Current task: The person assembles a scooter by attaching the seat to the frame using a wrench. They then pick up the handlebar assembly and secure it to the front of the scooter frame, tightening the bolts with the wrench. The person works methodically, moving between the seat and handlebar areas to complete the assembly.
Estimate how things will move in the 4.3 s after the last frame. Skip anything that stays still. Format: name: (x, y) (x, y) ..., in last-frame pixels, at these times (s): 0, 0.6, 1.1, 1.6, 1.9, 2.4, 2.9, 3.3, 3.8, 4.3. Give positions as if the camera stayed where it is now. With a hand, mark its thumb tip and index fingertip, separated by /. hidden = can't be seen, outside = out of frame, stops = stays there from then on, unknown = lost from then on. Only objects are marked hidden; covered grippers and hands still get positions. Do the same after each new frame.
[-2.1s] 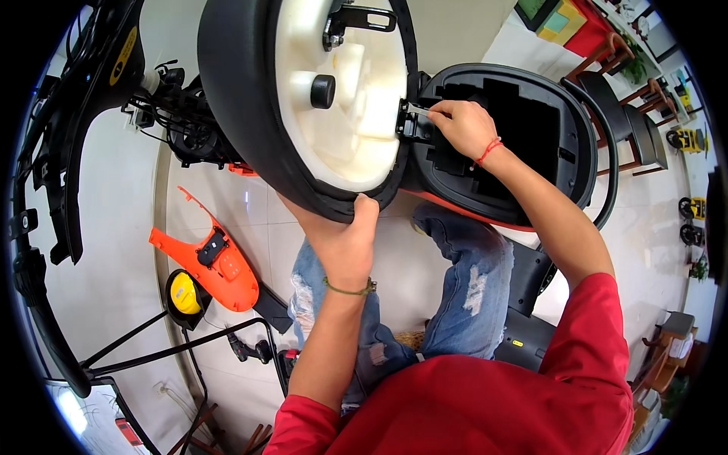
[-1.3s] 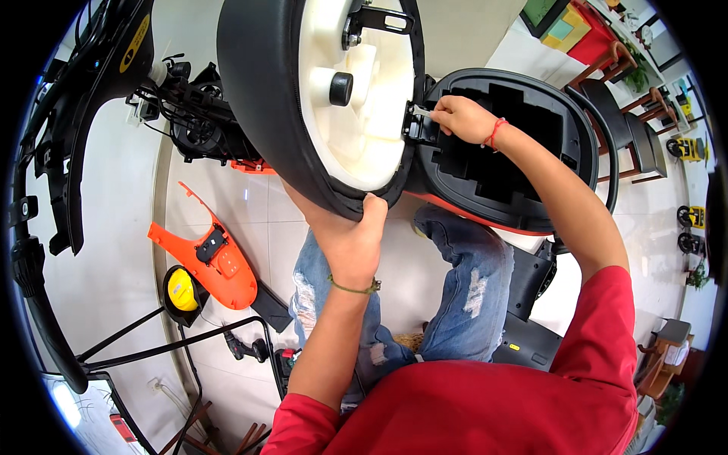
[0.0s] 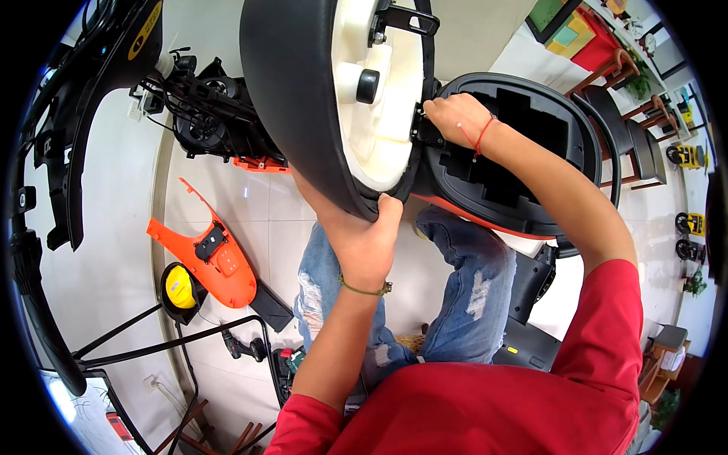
small silver wrench: (423, 109) (453, 120) (440, 116) (443, 123) (429, 121) (426, 119) (427, 117) stops
right hand: (438, 119)/(440, 114) (423, 111)/(437, 125) (431, 112)/(436, 122) (448, 129)/(440, 123) (436, 129)/(434, 123) (433, 123)/(432, 124) stops

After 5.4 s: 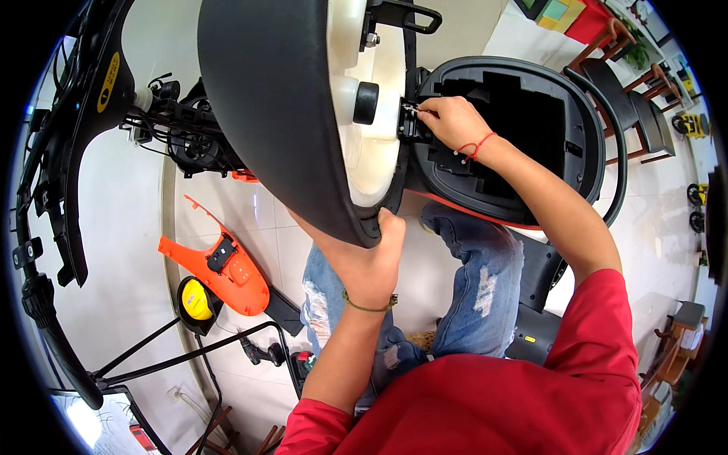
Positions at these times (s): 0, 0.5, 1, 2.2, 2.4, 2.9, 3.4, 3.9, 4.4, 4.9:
small silver wrench: (416, 110) (415, 109) (414, 111) (413, 107) (430, 119) (415, 113) (412, 108) (437, 109) (418, 119) (413, 111)
left hand: (375, 211)/(343, 182) (375, 214)/(349, 187) (375, 214)/(340, 184) (378, 216)/(310, 183) (379, 214)/(309, 183) (377, 214)/(313, 184) (378, 215)/(311, 183) (376, 214)/(320, 184) (378, 215)/(300, 183) (376, 214)/(308, 183)
right hand: (422, 113)/(423, 113) (422, 114)/(425, 113) (422, 112)/(425, 113) (424, 109)/(435, 114) (436, 123)/(436, 121) (422, 113)/(422, 119) (420, 109)/(428, 114) (413, 105)/(426, 118) (424, 121)/(428, 124) (419, 112)/(425, 117)

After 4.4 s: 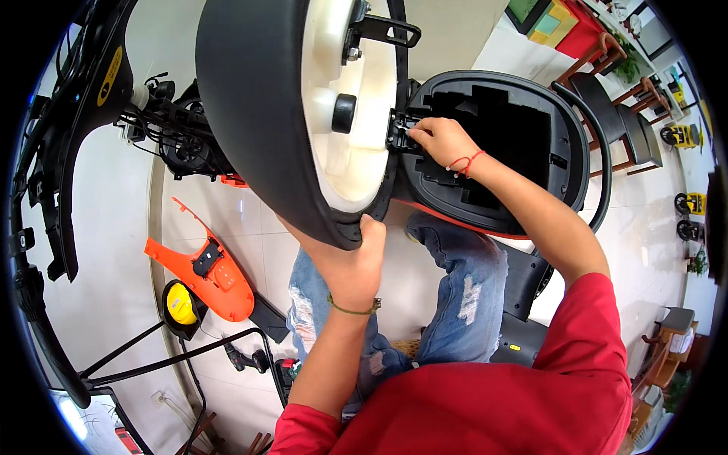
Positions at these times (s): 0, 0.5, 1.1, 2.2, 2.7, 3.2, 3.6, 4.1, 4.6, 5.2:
left hand: (366, 222)/(290, 189) (364, 221)/(298, 189) (364, 222)/(293, 190) (354, 216)/(314, 185) (353, 218)/(326, 188) (355, 217)/(327, 189) (355, 216)/(328, 190) (354, 215)/(321, 187) (360, 221)/(303, 191) (360, 218)/(293, 188)
right hand: (412, 132)/(416, 135) (408, 123)/(413, 128) (404, 116)/(419, 123) (411, 124)/(412, 132) (408, 122)/(416, 125) (412, 124)/(419, 122) (413, 123)/(420, 123) (410, 123)/(417, 121) (405, 119)/(419, 129) (414, 132)/(415, 138)

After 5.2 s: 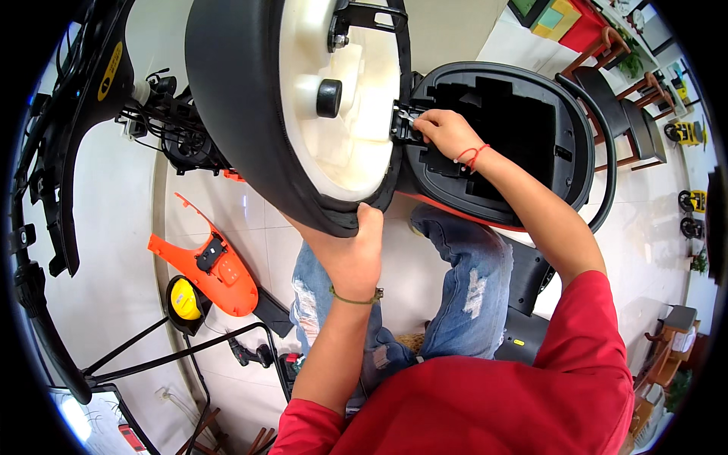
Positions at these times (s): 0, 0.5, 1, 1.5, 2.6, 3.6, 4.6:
left hand: (364, 210)/(295, 180) (364, 210)/(300, 179) (364, 210)/(299, 178) (355, 209)/(324, 180) (354, 208)/(326, 180) (358, 208)/(315, 180) (352, 205)/(323, 179)
right hand: (417, 123)/(419, 130) (412, 116)/(419, 117) (408, 111)/(422, 121) (415, 109)/(428, 123) (414, 117)/(420, 118) (410, 109)/(429, 112) (417, 140)/(419, 135)

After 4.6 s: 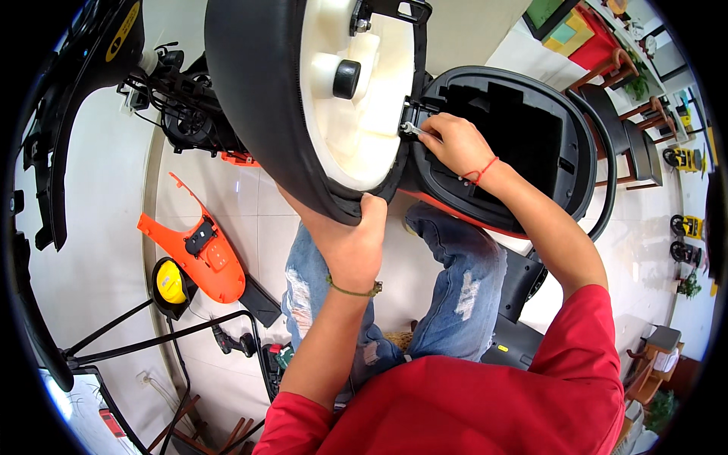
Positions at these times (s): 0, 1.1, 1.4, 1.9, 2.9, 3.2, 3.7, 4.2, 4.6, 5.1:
black scooter seat with white underside: (317, 97) (318, 99) (319, 100) (318, 101) (321, 99) (321, 97) (322, 92) (324, 79) stops
small silver wrench: (417, 131) (415, 130) (416, 130) (416, 127) (420, 111) (422, 110) (419, 111) (415, 111) stops
left hand: (358, 196)/(331, 167) (359, 195)/(329, 164) (362, 194)/(333, 163) (361, 196)/(334, 165) (360, 194)/(329, 163) (362, 194)/(323, 161) (359, 193)/(316, 160) (359, 193)/(310, 155) (357, 195)/(316, 156) (357, 194)/(307, 157)
right hand: (425, 138)/(427, 133) (427, 138)/(431, 130) (429, 138)/(433, 132) (427, 135)/(431, 130) (406, 126)/(410, 128) (405, 122)/(410, 125) stops

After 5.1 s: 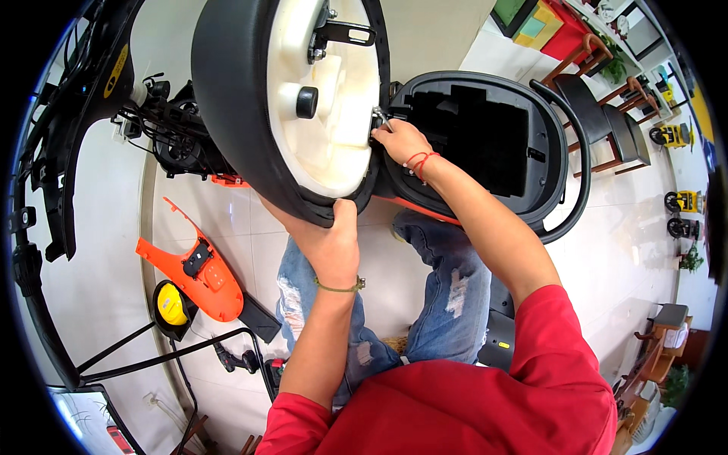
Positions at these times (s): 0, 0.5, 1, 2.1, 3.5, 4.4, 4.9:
black scooter seat with white underside: (292, 100) (297, 102) (297, 103) (291, 107) (296, 110) (298, 115) (299, 115)
small silver wrench: (386, 121) (385, 121) (383, 119) (388, 138) (384, 128) (383, 137) (382, 137)
right hand: (375, 132)/(382, 137) (377, 134)/(383, 142) (376, 133)/(383, 139) (396, 143)/(398, 138) (393, 134)/(398, 134) (392, 143)/(394, 139) (391, 142)/(394, 138)

